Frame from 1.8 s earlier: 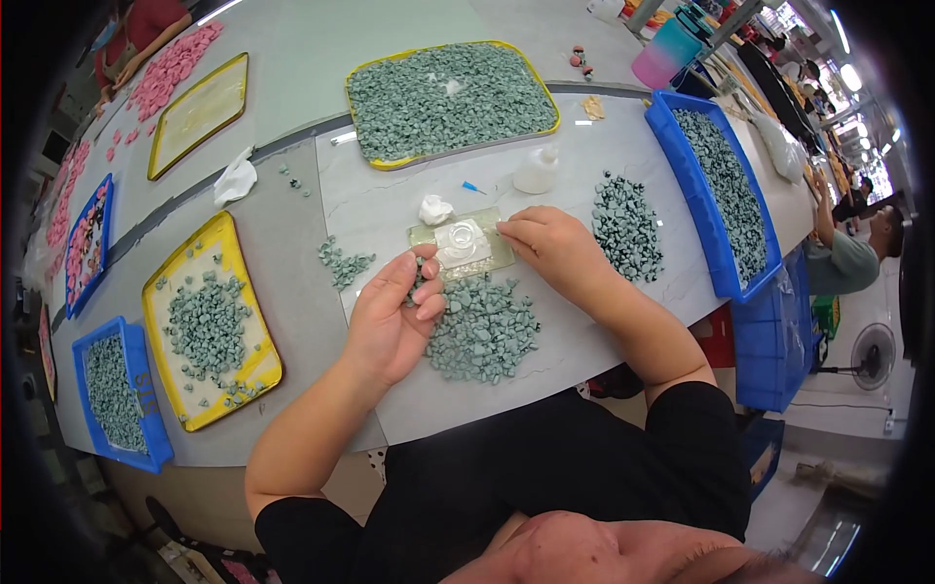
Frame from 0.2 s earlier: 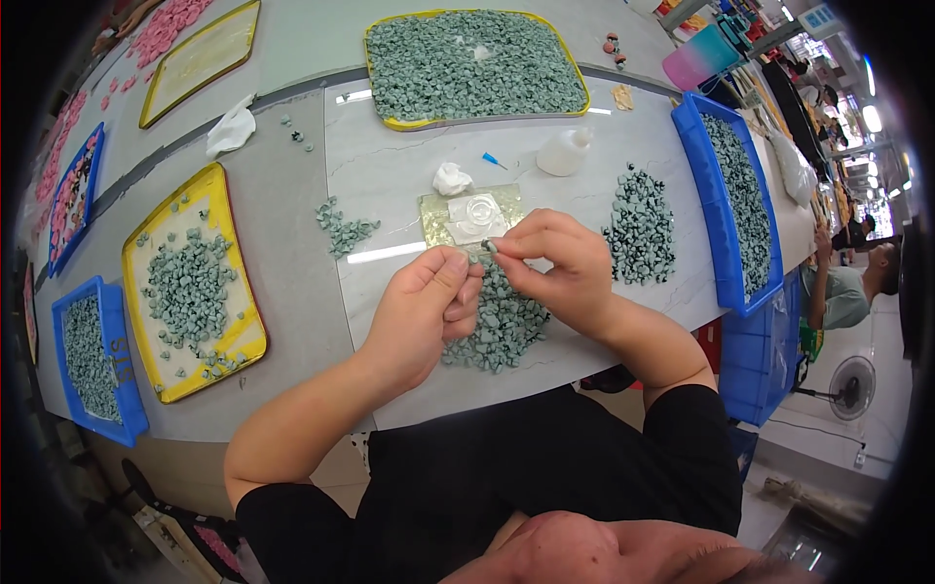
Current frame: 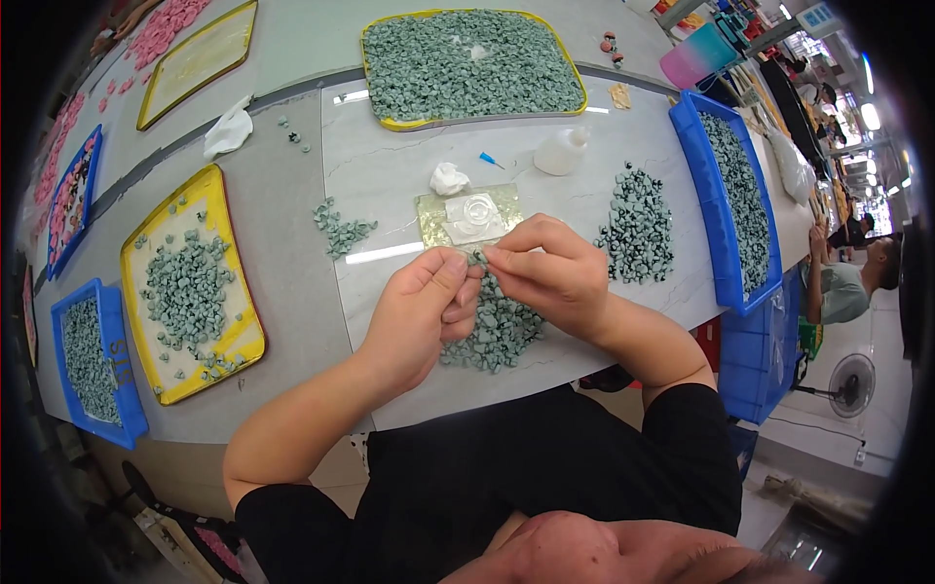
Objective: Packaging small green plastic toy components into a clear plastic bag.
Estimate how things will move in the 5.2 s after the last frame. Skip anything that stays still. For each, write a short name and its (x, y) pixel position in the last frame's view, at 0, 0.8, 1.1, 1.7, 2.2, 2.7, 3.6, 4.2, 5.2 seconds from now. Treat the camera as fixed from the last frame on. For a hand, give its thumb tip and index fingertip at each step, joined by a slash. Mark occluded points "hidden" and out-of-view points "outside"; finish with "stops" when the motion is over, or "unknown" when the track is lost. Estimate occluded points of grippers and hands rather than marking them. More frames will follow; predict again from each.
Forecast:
handful of small green plastic parts: hidden (440, 294) (449, 298) (444, 301) (459, 308) (450, 299) (433, 282) (422, 276) (421, 288)
small green and black toy part: hidden hidden hidden hidden hidden (624, 178) (505, 216) (488, 217) (465, 267)
left hand: (458, 254)/(469, 276) (469, 275)/(463, 286) (483, 282)/(479, 297) (475, 287)/(469, 296) (490, 294)/(476, 307) (439, 240)/(463, 246) (468, 268)/(482, 257) (457, 260)/(464, 252) (447, 263)/(456, 285)
right hand: (500, 267)/(494, 252) (497, 276)/(493, 266) (555, 246)/(543, 230) (505, 287)/(493, 273) (581, 231)/(562, 216) (623, 182)/(618, 170) (530, 244)/(515, 219) (508, 234)/(498, 211) (486, 278)/(477, 268)

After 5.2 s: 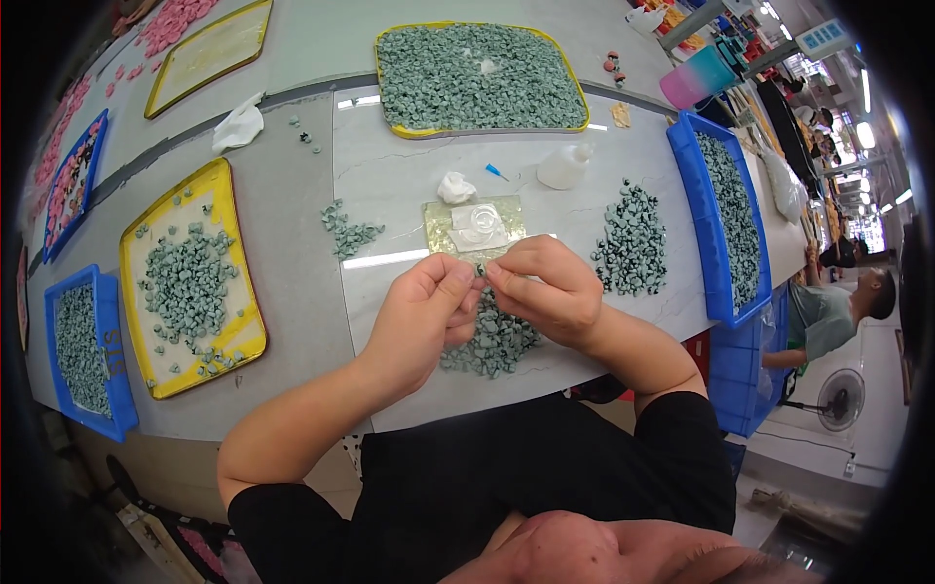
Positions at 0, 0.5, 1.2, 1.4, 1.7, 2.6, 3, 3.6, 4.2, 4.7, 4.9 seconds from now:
handful of small green plastic parts: (439, 288) (439, 294) (433, 288) hidden hidden hidden hidden hidden hidden hidden (412, 291)
small green and black toy part: hidden hidden hidden (633, 173) (556, 208) (488, 222) (482, 227) (457, 272) (444, 283) hidden hidden
left hand: (466, 266)/(472, 287) (467, 278)/(461, 291) (466, 273)/(482, 264) (458, 268)/(473, 261) (456, 263)/(472, 262) (448, 261)/(451, 265) (437, 250)/(440, 280) (441, 259)/(445, 293) (432, 272)/(425, 300) (452, 281)/(452, 305) (442, 276)/(451, 275)
right hand: (500, 281)/(495, 271) (491, 287)/(488, 279) (632, 183)/(633, 173) (631, 180)/(634, 168) (565, 215)/(569, 197) (512, 242)/(500, 221) (500, 247)/(489, 230) (477, 282)/(470, 271) (455, 294)/(449, 287) (593, 213)/(589, 202) (606, 217)/(609, 207)

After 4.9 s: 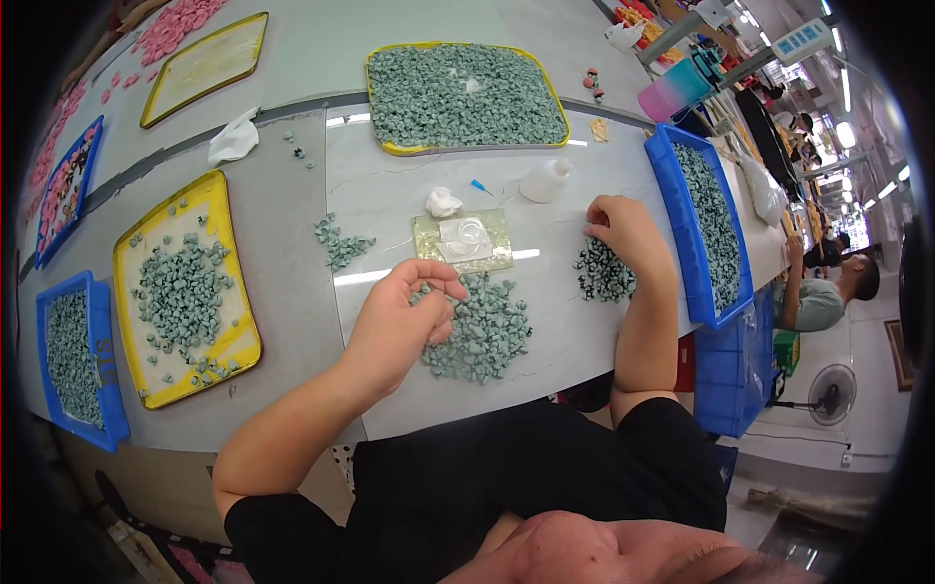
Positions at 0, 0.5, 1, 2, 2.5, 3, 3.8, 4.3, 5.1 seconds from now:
handful of small green plastic parts: (419, 293) hidden hidden hidden (413, 285) (489, 278) hidden hidden (433, 264)
small green and black toy part: hidden (486, 276) (484, 261) (478, 231) (484, 232) (538, 224) (502, 235) (484, 241) (466, 253)
left hand: (447, 279)/(455, 279) (454, 277)/(466, 296) (455, 276)/(465, 293) (449, 273)/(460, 278) (441, 263)/(453, 269) (487, 249)/(503, 260) (475, 236)/(480, 239) unknown
right hand: (593, 226)/(595, 216) (499, 280)/(496, 262) (480, 295)/(475, 273) (504, 252)/(486, 231) (496, 242)/(494, 226) (549, 226)/(542, 232) (513, 247)/(514, 228) (504, 263)/(499, 237) (480, 258)/(479, 239)

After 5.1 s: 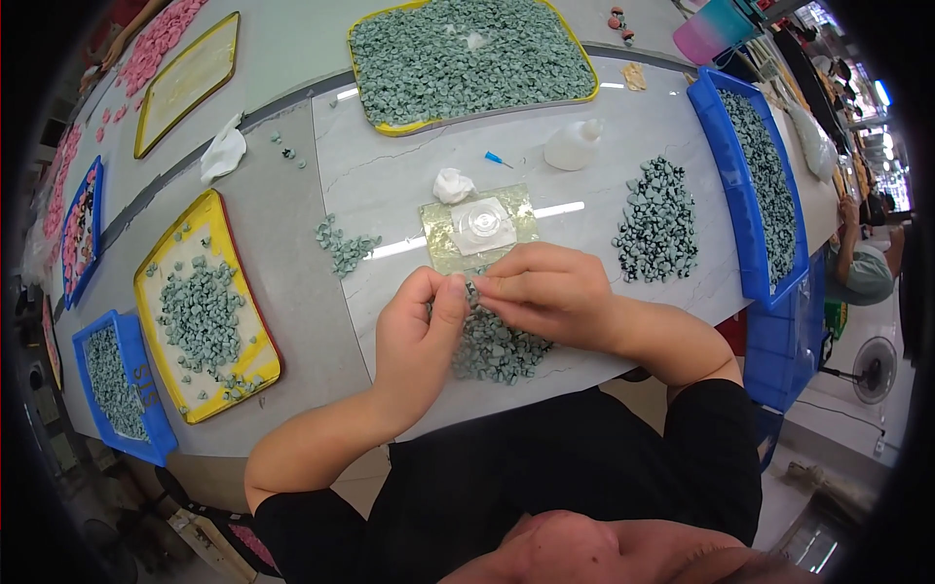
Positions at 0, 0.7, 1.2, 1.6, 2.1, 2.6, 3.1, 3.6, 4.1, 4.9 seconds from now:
handful of small green plastic parts: (430, 311) (457, 298) hidden hidden hidden hidden hidden hidden hidden hidden
small green and black toy part: hidden hidden hidden hidden hidden (527, 244) (516, 234) (521, 281) (508, 298) hidden
left hand: (453, 281)/(453, 308) (485, 286)/(501, 273) (549, 331)/(561, 334) (561, 343)/(567, 341) (532, 328)/(545, 315) (453, 277)/(463, 282) (464, 274)/(476, 288) (482, 284)/(491, 285) (486, 286)/(497, 315) (516, 317)/(515, 328)
right hand: (492, 297)/(485, 279) (626, 243)/(617, 229) (595, 358)/(593, 349) (602, 371)/(599, 355) (574, 347)/(569, 332) (555, 268)/(542, 249) (547, 258)/(528, 234) (537, 290)/(532, 278) (531, 316)/(528, 303) (632, 224)/(622, 211)

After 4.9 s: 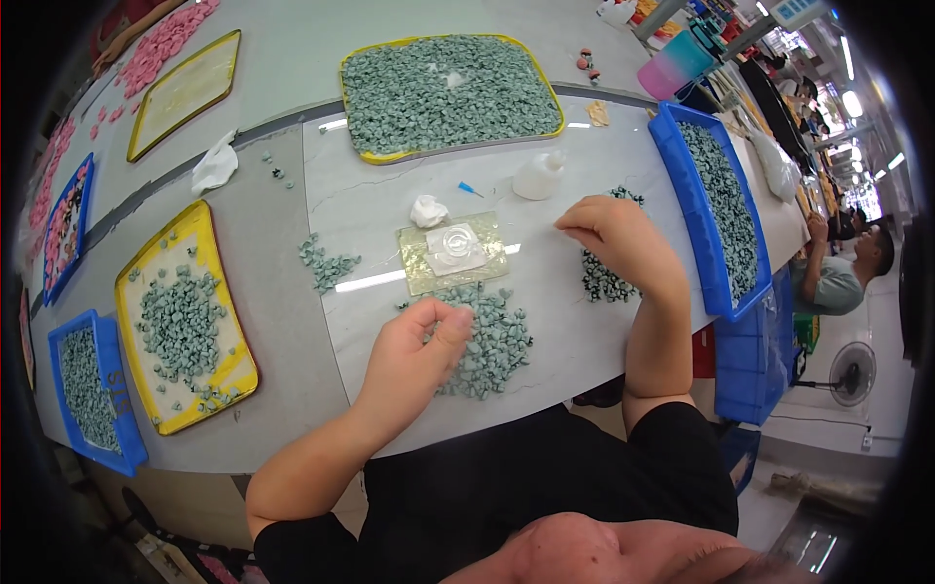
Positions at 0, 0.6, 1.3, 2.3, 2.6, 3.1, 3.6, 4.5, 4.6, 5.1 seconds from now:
small green and black toy part: hidden (553, 245) (467, 284) (459, 264) (450, 285) (438, 304) (432, 321) (440, 305) (436, 302) hidden
left hand: (461, 315)/(462, 327) (417, 280)/(436, 279) (444, 293)/(462, 290) (428, 289)/(437, 279) (415, 285)/(428, 307) (417, 285)/(414, 331) (413, 298)/(422, 340) (425, 311)/(436, 335) (425, 310)/(433, 334) (433, 312)/(443, 314)
right hand: (570, 238)/(561, 227) (565, 252)/(559, 239) (492, 297)/(477, 275) (471, 271)/(467, 263) (467, 294)/(461, 281) (461, 318)/(449, 305) (449, 331)/(443, 324) (450, 311)/(444, 300) (455, 310)/(446, 300) (585, 239)/(586, 230)

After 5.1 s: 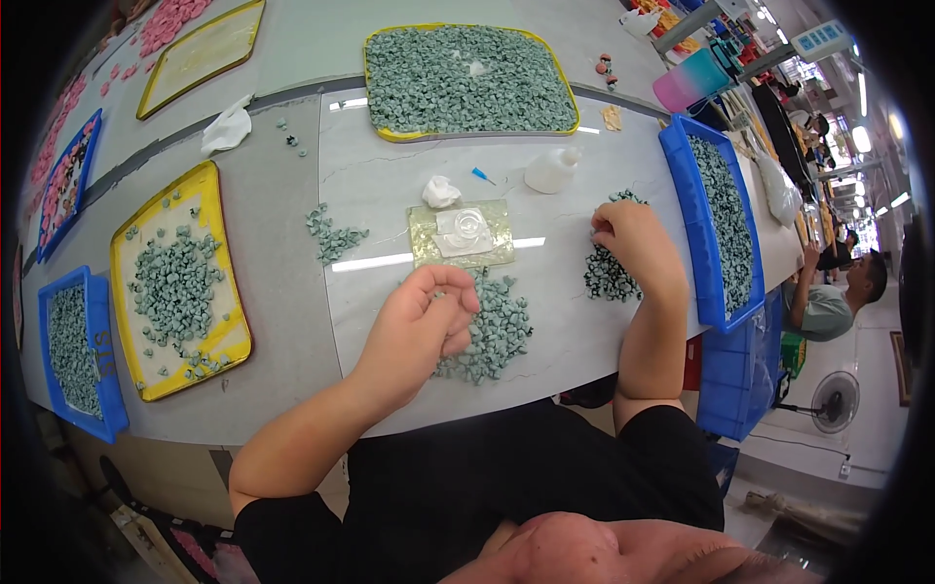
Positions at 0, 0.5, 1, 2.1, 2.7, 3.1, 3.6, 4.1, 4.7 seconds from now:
small green and black toy part: hidden (517, 242) (475, 286) (466, 226) (479, 231) (481, 239) (462, 278) (449, 289) (439, 284)
left hand: (460, 287)/(470, 290) (460, 277)/(479, 294) (467, 284)/(475, 297) (427, 263)/(443, 268) (433, 265)/(453, 258) (439, 263)/(449, 251) (432, 259)/(431, 298) (434, 263)/(428, 311) (421, 277)/(424, 313)
right hand: (602, 236)/(604, 227) (538, 254)/(533, 238) (492, 298)/(487, 284) (491, 248)/(477, 229) (491, 230)/(491, 236) (489, 248)/(492, 242) (473, 288)/(471, 278) (466, 303)/(462, 293) (450, 298)/(437, 286)

